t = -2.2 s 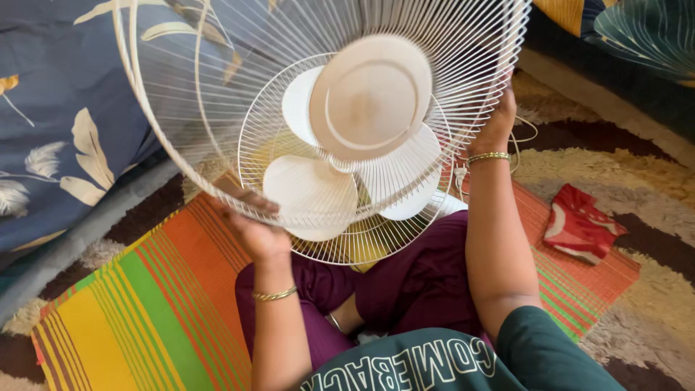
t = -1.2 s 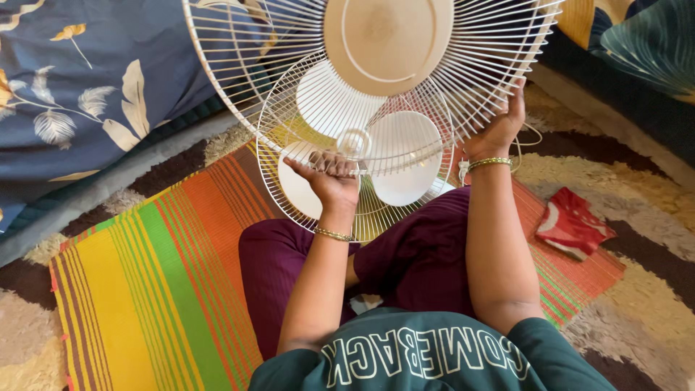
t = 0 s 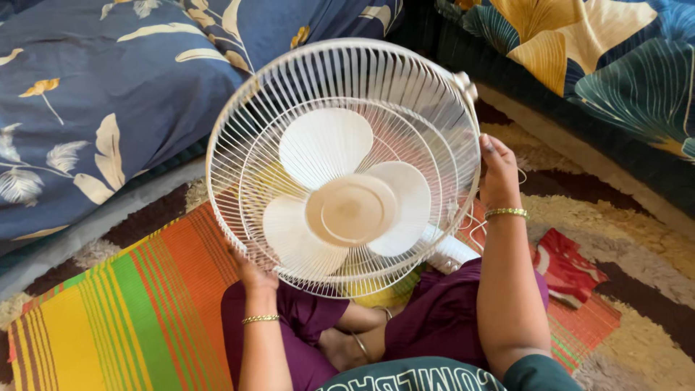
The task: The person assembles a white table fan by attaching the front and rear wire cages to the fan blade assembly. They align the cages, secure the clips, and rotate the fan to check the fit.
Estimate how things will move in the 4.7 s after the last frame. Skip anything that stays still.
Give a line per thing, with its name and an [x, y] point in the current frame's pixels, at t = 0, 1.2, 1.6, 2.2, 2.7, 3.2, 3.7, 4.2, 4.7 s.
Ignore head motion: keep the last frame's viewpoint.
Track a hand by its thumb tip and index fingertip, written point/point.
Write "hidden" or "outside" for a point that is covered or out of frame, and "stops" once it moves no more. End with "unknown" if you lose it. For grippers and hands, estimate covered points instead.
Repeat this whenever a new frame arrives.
white wire front fan cage with round center cap: [347, 179] [350, 206] [341, 211] [333, 214] [334, 212] [331, 211] [330, 213] [337, 203] [339, 199]
left hand: [227, 244]/[246, 226] [225, 252]/[241, 235] [213, 234]/[230, 222] [332, 102]/[300, 119] [336, 103]/[304, 121] [330, 103]/[298, 121] [324, 94]/[293, 126] [248, 110]/[259, 128] [207, 195]/[222, 192]
right hand: [486, 137]/[473, 135] [451, 115]/[445, 135] [450, 132]/[439, 145] [445, 138]/[442, 159] [443, 138]/[446, 163] [440, 140]/[430, 147] [438, 143]/[429, 151] [449, 153]/[425, 159] [447, 137]/[440, 145]

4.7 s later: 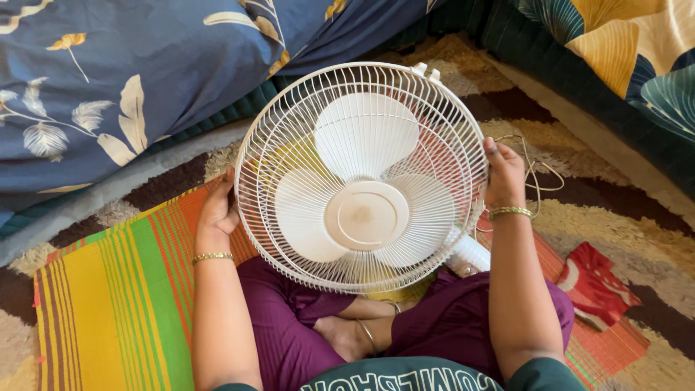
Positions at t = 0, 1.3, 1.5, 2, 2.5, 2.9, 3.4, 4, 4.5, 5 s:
white table fan body with blades and rear cage: [364, 192] [353, 181] [354, 182] [354, 183] [353, 183] [347, 181] [332, 178] [337, 182] [335, 184] [329, 187]
left hand: [228, 172]/[244, 170] [241, 169]/[260, 183] [245, 169]/[263, 181] [249, 178]/[253, 188] [245, 183]/[242, 192] [263, 186]/[251, 189] [264, 187]/[248, 189] [268, 185]/[258, 190] [269, 182]/[262, 187] [263, 167]/[263, 175]
right hand: [490, 140]/[481, 147] [456, 126]/[464, 144] [456, 126]/[466, 140] [458, 126]/[466, 139] [454, 126]/[463, 142] [460, 125]/[463, 141] [427, 134]/[444, 111] [451, 165]/[465, 134] [449, 161]/[463, 132] [439, 154]/[458, 133]

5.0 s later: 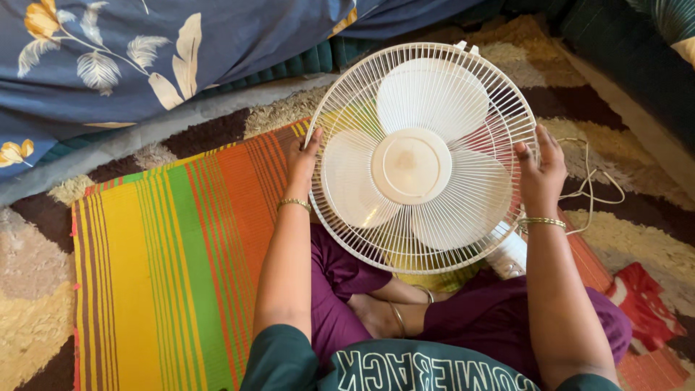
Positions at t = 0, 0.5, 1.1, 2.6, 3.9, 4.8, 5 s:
white wire front fan cage with round center cap: [415, 163] [415, 163] [437, 159] [430, 170] [429, 183] stops
white table fan body with blades and rear cage: [418, 161] [417, 162] [438, 158] [432, 168] [429, 178] stops
left hand: [320, 131]/[315, 140] [316, 127]/[318, 139] [326, 119]/[327, 124] [322, 117]/[325, 123] [336, 99]/[348, 90] [393, 68]/[391, 71] [391, 70]/[384, 79]
right hand: [516, 146]/[541, 125] [415, 199]/[437, 148] [437, 187]/[463, 139] [435, 198]/[458, 149] [436, 202]/[457, 162] stops

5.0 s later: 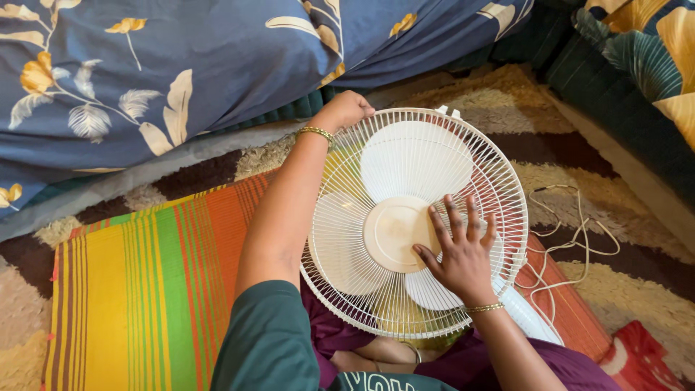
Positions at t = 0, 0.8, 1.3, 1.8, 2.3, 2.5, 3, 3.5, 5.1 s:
white wire front fan cage with round center cap: [408, 228] [404, 229] [398, 229] [393, 228] [392, 223] [385, 213] [372, 210] [373, 197] [388, 152]
white table fan body with blades and rear cage: [408, 222] [408, 221] [402, 223] [396, 223] [396, 220] [389, 212] [378, 209] [379, 197] [392, 157]
left hand: [372, 112]/[366, 121] [461, 116]/[438, 116] [451, 110]/[427, 114] [448, 107]/[426, 114] [445, 104]/[419, 112] [423, 93]/[400, 102] [399, 92]/[382, 106] [429, 164]/[416, 121] [441, 99]/[416, 86]
right hand: [416, 247]/[434, 206] [415, 246]/[433, 207] [503, 182]/[520, 170] [508, 175]/[505, 190] [517, 186]/[507, 188] [515, 195]/[494, 196] [505, 193]/[490, 207] [520, 184]/[492, 185] [510, 211]/[496, 197]

